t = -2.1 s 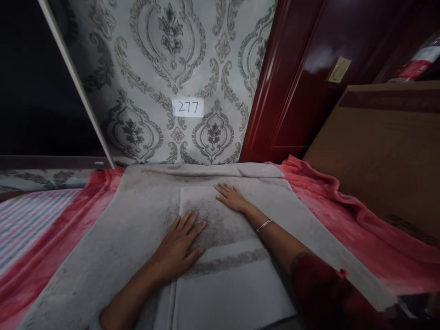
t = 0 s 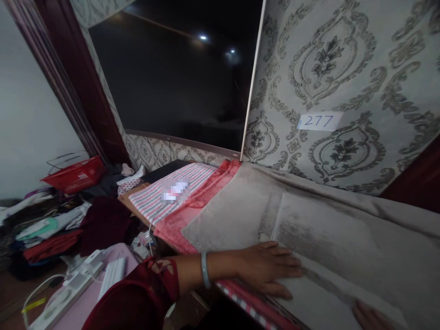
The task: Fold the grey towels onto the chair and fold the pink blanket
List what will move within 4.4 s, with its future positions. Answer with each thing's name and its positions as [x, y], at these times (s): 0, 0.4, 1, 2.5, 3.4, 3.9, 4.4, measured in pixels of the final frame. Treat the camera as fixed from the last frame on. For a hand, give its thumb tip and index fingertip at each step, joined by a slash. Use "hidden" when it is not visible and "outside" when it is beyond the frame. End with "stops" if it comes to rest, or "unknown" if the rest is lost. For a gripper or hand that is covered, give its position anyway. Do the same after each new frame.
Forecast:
left hand: [293, 301]/[305, 274] [278, 295]/[288, 267] [294, 306]/[304, 272] [313, 286]/[325, 273] [290, 299]/[316, 280] [273, 204]/[267, 199] [289, 194]/[282, 194]

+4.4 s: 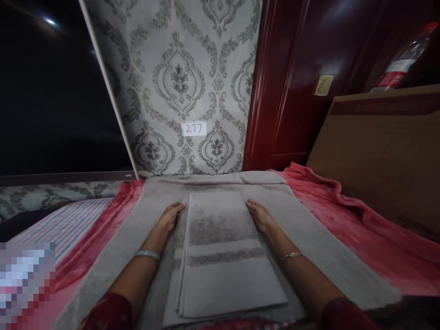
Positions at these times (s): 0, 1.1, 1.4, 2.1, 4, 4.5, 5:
folded grey towel with pale band: [221, 246] [223, 241] [222, 240] [216, 163] [210, 245] stops
left hand: [190, 203]/[189, 204] [195, 206]/[193, 206] [197, 205]/[194, 201] [176, 170]/[167, 159] [188, 212]/[184, 214] [193, 212]/[190, 198] [207, 226]/[202, 212]
right hand: [246, 203]/[245, 201] [246, 204]/[242, 198] [241, 207]/[237, 206] [261, 173]/[260, 163] [236, 206]/[237, 208] [228, 209]/[229, 196] [216, 223]/[217, 210]

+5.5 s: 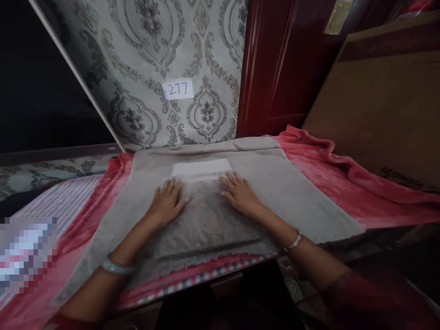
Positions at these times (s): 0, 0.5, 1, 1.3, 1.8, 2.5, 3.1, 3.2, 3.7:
folded grey towel with pale band: [204, 205] [204, 205] [204, 205] [202, 210] [202, 210] [205, 205] [204, 201] [205, 205] [188, 116]
left hand: [189, 201]/[184, 185] [197, 224]/[198, 206] [162, 218]/[161, 207] [159, 236]/[162, 226] [164, 232]/[165, 222] [167, 229]/[161, 214] [162, 224]/[153, 204] [143, 213]/[136, 190] [102, 64]/[87, 56]
right hand: [219, 195]/[218, 179] [217, 218]/[212, 201] [249, 212]/[249, 195] [256, 224]/[251, 218] [255, 220]/[248, 216] [253, 221]/[251, 203] [249, 208]/[242, 195] [264, 197]/[254, 188] [250, 53]/[245, 61]

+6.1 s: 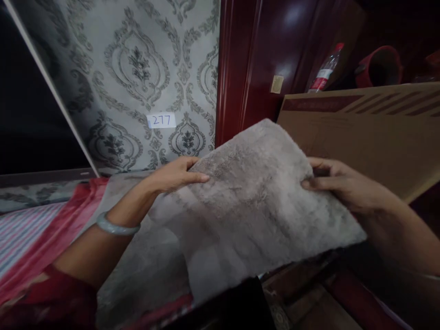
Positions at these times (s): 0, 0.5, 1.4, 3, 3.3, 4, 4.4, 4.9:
folded grey towel with pale band: [247, 202] [206, 207] [195, 221] [242, 212] [429, 224] outside outside outside
left hand: [212, 181]/[212, 175] [171, 175]/[170, 170] [165, 212]/[168, 207] unknown
right hand: [300, 185]/[295, 169] [235, 128]/[229, 118] [221, 217]/[219, 210] [362, 229]/[337, 211] outside unknown

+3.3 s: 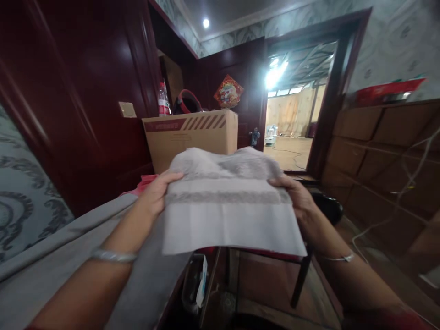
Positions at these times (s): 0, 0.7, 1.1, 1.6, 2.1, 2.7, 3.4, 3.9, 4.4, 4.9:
folded grey towel with pale band: [230, 192] [278, 206] [276, 205] [270, 202] [275, 203] [272, 206] stops
left hand: [187, 164]/[190, 166] [237, 193]/[236, 181] [239, 192]/[240, 181] [237, 194]/[241, 183] [251, 201]/[253, 181] [231, 211]/[234, 184] [134, 262]/[143, 242] unknown
right hand: [268, 185]/[257, 179] [308, 192]/[309, 186] [301, 187]/[302, 176] [289, 201]/[291, 183] [297, 204]/[289, 181] [303, 209]/[292, 179] [292, 206]/[279, 179] [274, 202]/[267, 183] [267, 198]/[264, 180] [171, 273]/[159, 265]

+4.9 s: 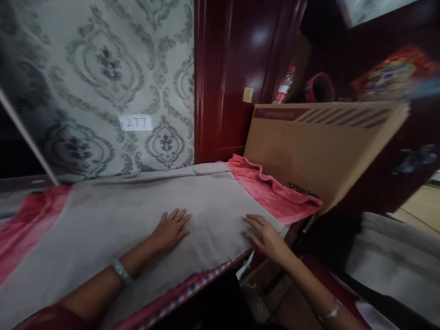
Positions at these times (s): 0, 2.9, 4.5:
large plush grey towel: [148, 225] [148, 225] [163, 234]
right hand: [248, 232]/[240, 219] [230, 187]/[227, 182] [236, 183]/[234, 182]

